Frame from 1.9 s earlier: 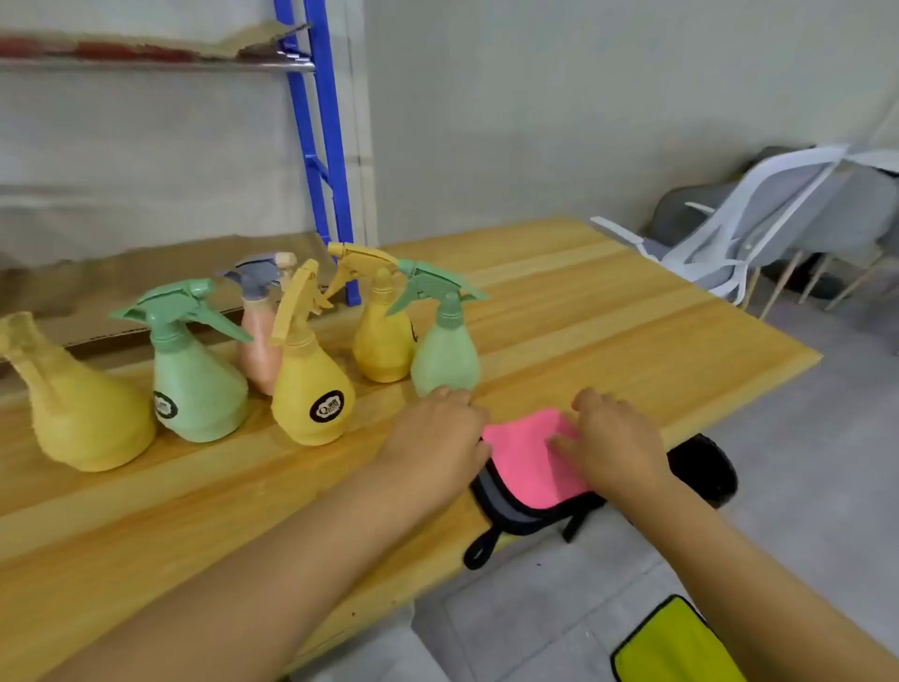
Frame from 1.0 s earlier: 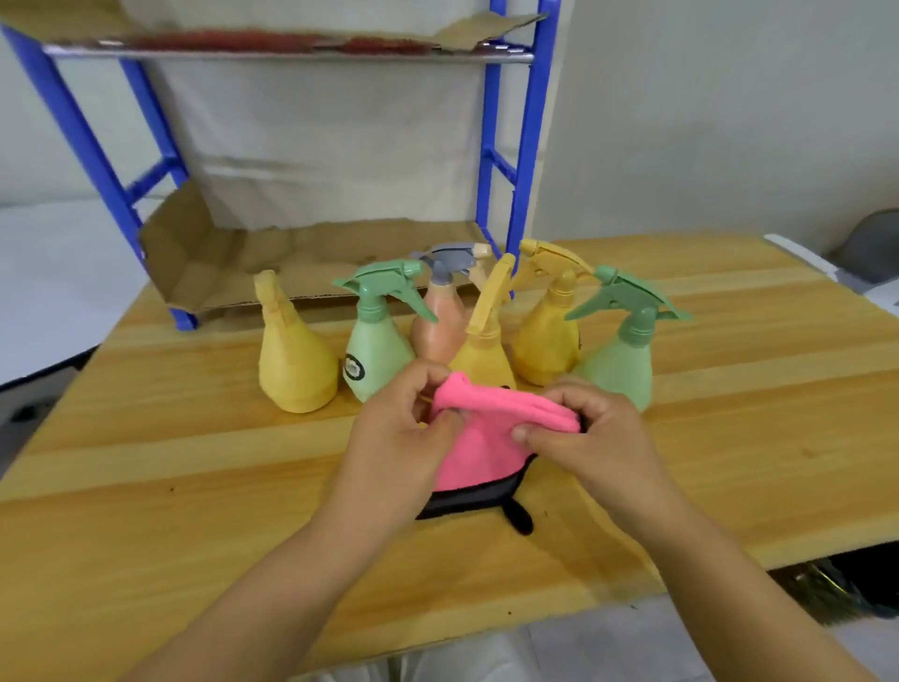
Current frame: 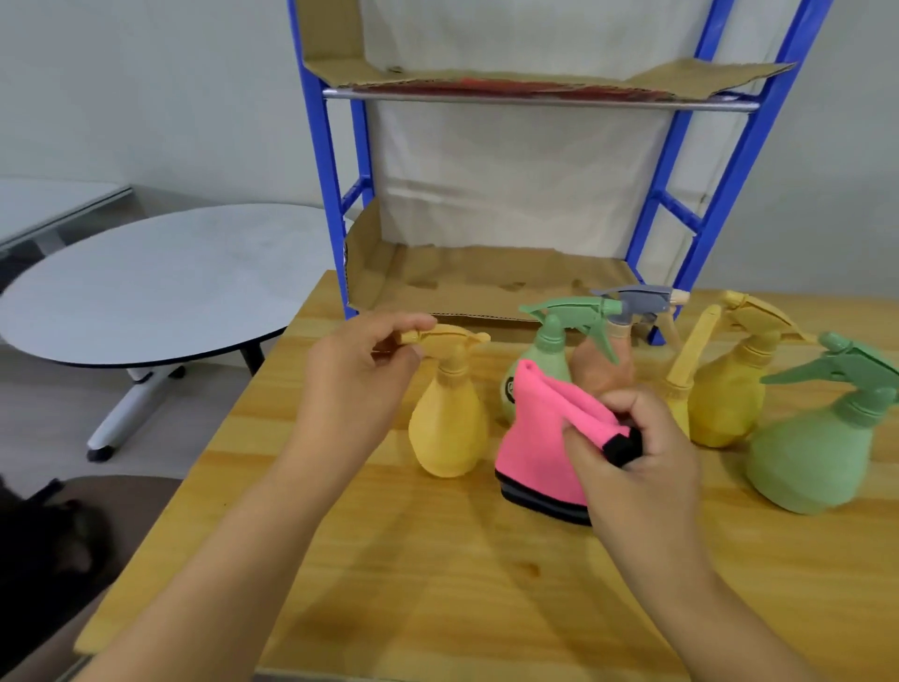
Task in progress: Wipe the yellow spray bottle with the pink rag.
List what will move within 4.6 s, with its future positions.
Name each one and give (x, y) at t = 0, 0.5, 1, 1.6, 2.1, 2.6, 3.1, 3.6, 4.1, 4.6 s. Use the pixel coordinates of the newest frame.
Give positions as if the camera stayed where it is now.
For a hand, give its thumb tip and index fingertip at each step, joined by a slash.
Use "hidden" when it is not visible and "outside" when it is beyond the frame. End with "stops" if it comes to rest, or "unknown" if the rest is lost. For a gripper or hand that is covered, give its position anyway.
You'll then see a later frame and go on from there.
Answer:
pink rag with black trim: (548, 447) (452, 408) (442, 406) (465, 385) (443, 451) (419, 419) (415, 397) (420, 402) (414, 431) (428, 432)
yellow spray bottle: (449, 415) (420, 430) (419, 437) (431, 433) (447, 414) (443, 392) (424, 414) (415, 415) (410, 399) (381, 395)
left hand: (415, 345)/(436, 318) (402, 361)/(430, 339) (400, 351)/(435, 336) (401, 345)/(438, 334) (417, 340)/(451, 342) (439, 345)/(451, 333) (421, 335)/(437, 325) (414, 326)/(431, 321) (387, 319)/(407, 314) (300, 353)/(325, 320)
right hand: (561, 428)/(573, 422) (451, 403)/(453, 351) (453, 385)/(439, 362) (452, 391)/(443, 355) (449, 478)/(428, 461) (425, 457)/(402, 438) (428, 417)/(406, 405) (425, 429)/(408, 419) (415, 449)/(407, 451) (435, 438)/(410, 432)

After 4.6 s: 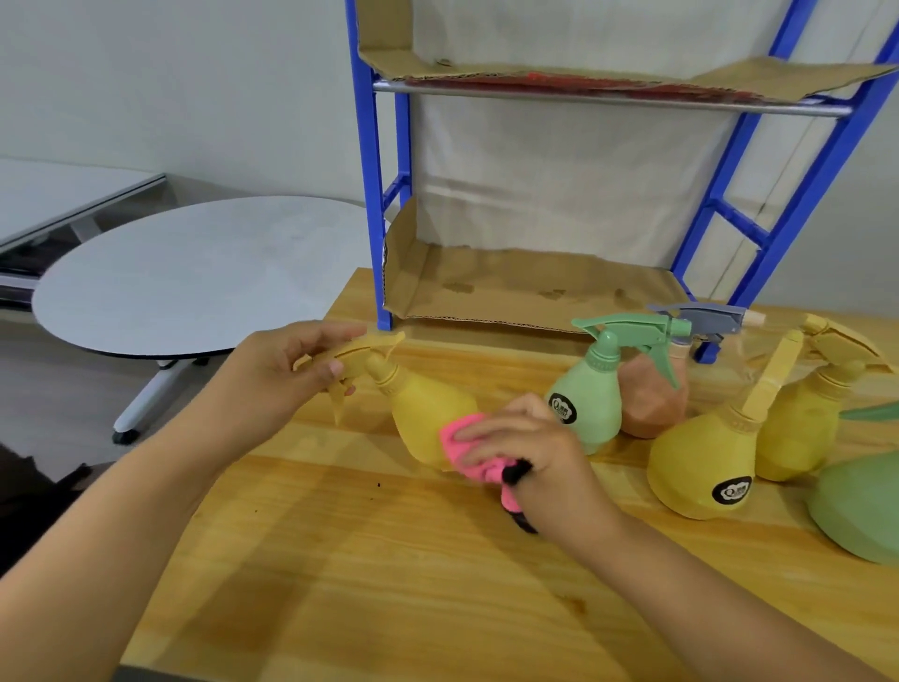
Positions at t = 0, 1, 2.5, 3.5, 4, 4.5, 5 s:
pink rag with black trim: (475, 453) (462, 402) (469, 428) (467, 403) (414, 397) (401, 414) (448, 432)
yellow spray bottle: (421, 408) (419, 415) (439, 398) (402, 417) (369, 427) (378, 447) (375, 451)
left hand: (344, 362)/(373, 330) (340, 438)/(369, 408) (428, 361)/(454, 305) (325, 418)/(333, 385) (304, 442)/(324, 420) (296, 459)/(327, 426) (279, 437)/(288, 413)
right hand: (480, 459)/(456, 453) (479, 407)/(437, 364) (457, 412)/(447, 353) (488, 405)/(447, 368) (437, 407)/(395, 394) (420, 410)/(359, 403) (447, 428)/(402, 396)

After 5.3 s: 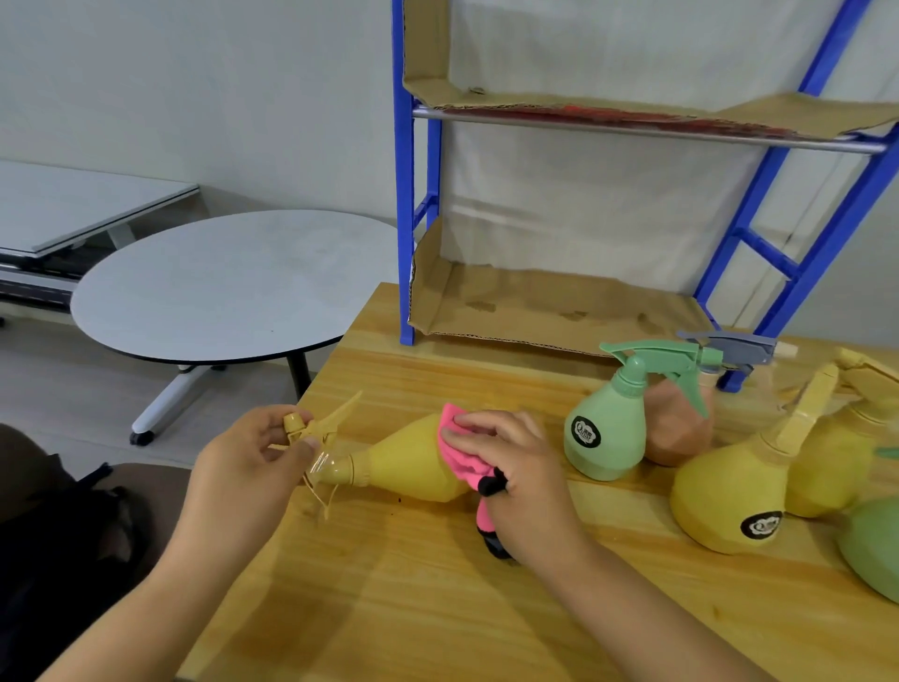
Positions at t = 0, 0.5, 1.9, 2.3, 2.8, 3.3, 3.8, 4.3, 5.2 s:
pink rag with black trim: (468, 458) (508, 469) (464, 448) (450, 448) (433, 464) (453, 419) (485, 422) (497, 419) (442, 422)
yellow spray bottle: (405, 461) (432, 471) (396, 454) (382, 429) (372, 409) (369, 384) (392, 361) (403, 369) (404, 436)
left hand: (312, 435)/(316, 416) (400, 351)/(394, 329) (332, 432)/(357, 416) (334, 404)/(340, 409) (314, 392)/(318, 422) (299, 386)/(318, 404) (314, 370)/(338, 378) (315, 368)/(338, 378) (377, 420)/(366, 418)
right hand: (478, 469)/(441, 422) (510, 479)/(476, 437) (461, 443)/(425, 407) (446, 452)/(427, 430) (441, 470)/(422, 454) (456, 425)/(437, 369) (476, 409)/(469, 358) (485, 407)/(476, 363) (451, 432)/(414, 400)

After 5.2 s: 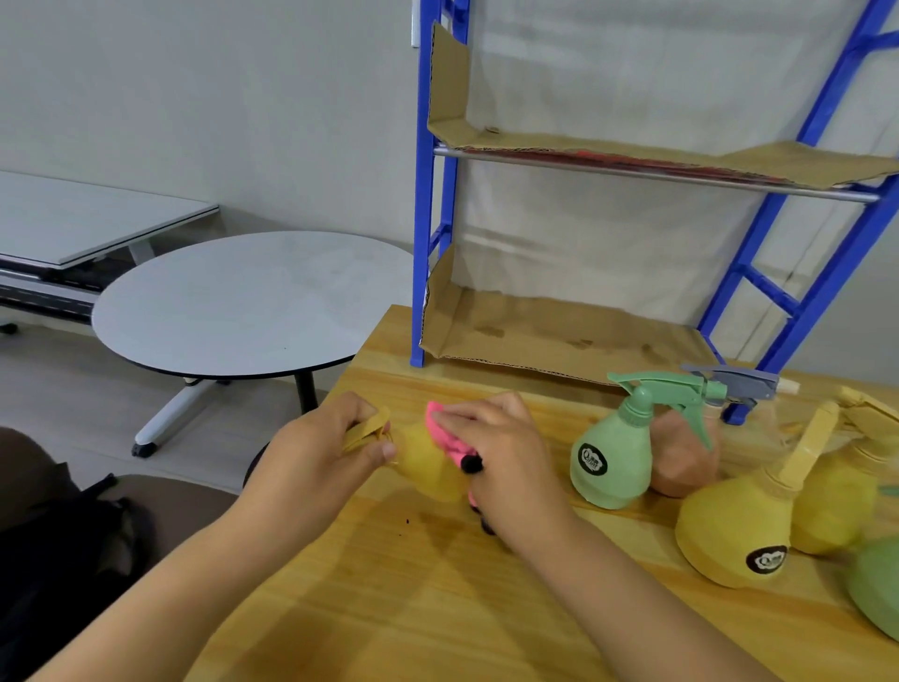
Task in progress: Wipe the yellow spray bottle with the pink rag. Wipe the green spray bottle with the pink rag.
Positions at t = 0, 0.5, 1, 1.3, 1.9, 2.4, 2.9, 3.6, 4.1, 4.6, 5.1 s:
pink rag with black trim: (454, 444) (443, 467) (463, 464) (443, 460) (433, 466) (466, 474) (473, 488) (529, 481) (593, 503) (674, 534) (609, 455)
yellow spray bottle: (419, 457) (424, 481) (421, 485) (424, 494) (437, 506) (439, 492) (424, 428) (363, 387) (403, 377) stops
green spray bottle: (615, 450) (615, 450) (615, 450) (615, 450) (615, 450) (615, 450) (615, 450) (615, 450) (615, 450) (601, 447) (517, 477)
left hand: (393, 441)/(382, 438) (405, 471)/(404, 455) (354, 520)/(385, 517) (389, 513)/(398, 527) (394, 514)/(395, 535) (409, 489)/(417, 480) (390, 385)/(388, 371) (377, 317)/(366, 297) (569, 345)/(572, 311) (643, 378)/(652, 376) (549, 397)/(563, 393)
right hand: (462, 455)/(427, 422) (439, 464)/(401, 428) (460, 458)/(424, 433) (454, 458)/(405, 441) (433, 464)/(395, 460) (452, 463)/(419, 437) (482, 503)/(445, 461) (537, 498)/(508, 440) (594, 525)/(582, 460) (675, 552)/(658, 479) (609, 471)/(615, 399)

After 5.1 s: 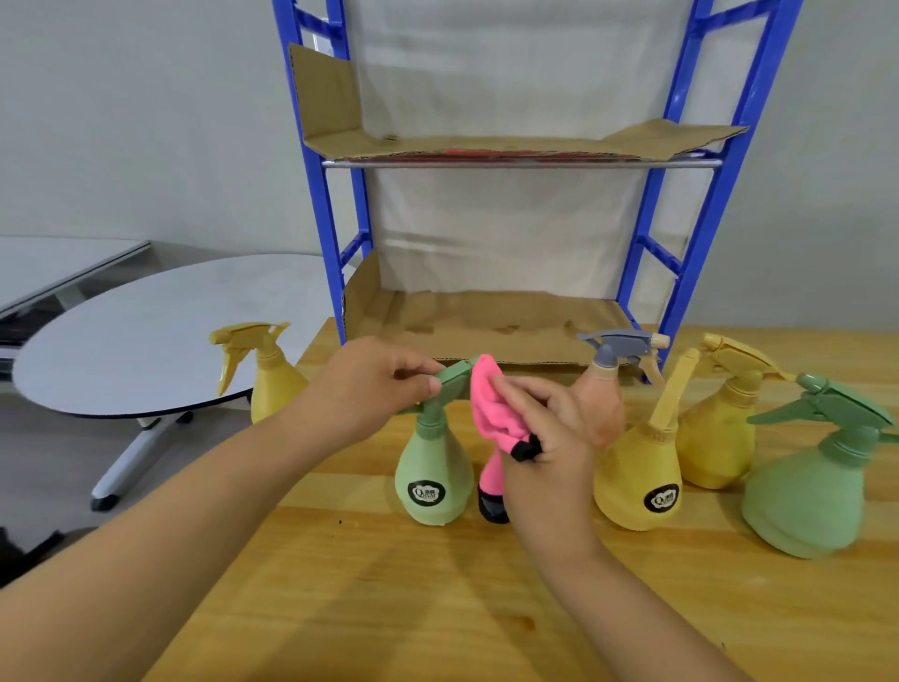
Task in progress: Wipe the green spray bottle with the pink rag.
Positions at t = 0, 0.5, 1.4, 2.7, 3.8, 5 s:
pink rag with black trim: (497, 425) (429, 445) (455, 498) (497, 443) (421, 453) (430, 482)
green spray bottle: (434, 461) (421, 473) (428, 462) (433, 471) (464, 414) (428, 424)
left hand: (437, 380)/(453, 375) (431, 383)/(455, 377) (431, 382)/(457, 380) (420, 376)/(474, 357) (449, 373)/(470, 374) (381, 366)/(368, 384)
right hand: (504, 440)/(493, 372) (430, 439)/(419, 408) (437, 517)/(439, 495) (506, 459)/(479, 406) (417, 459)/(408, 450) (451, 510)/(413, 494)

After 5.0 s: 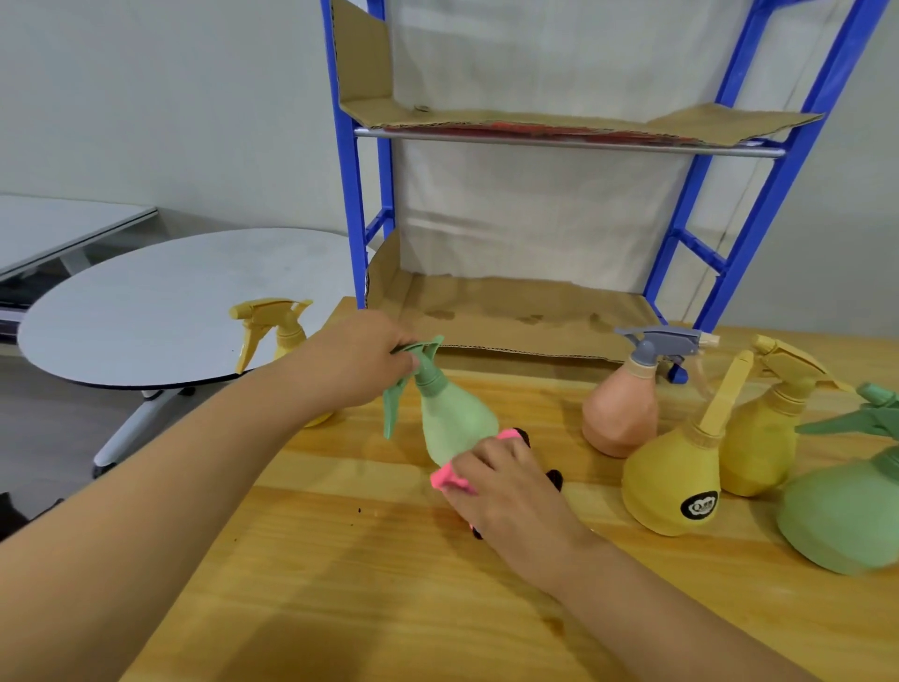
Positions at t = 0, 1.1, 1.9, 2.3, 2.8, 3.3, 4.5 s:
pink rag with black trim: (457, 475) (432, 429) (496, 433) (430, 460) (432, 437) (471, 423) (451, 443)
green spray bottle: (454, 415) (432, 455) (438, 454) (408, 483) (427, 472) (432, 465) (419, 440)
left hand: (414, 353)/(399, 371) (375, 387)/(406, 363) (353, 455)/(390, 442) (371, 480)/(404, 473) (371, 488)/(400, 485) (359, 496)/(388, 495) (371, 419)/(392, 412)
right hand: (477, 505)/(439, 487) (425, 438)/(402, 427) (495, 425)/(458, 406) (434, 456)/(386, 435) (449, 436)/(399, 422) (492, 413)/(426, 409) (466, 463)/(428, 406)

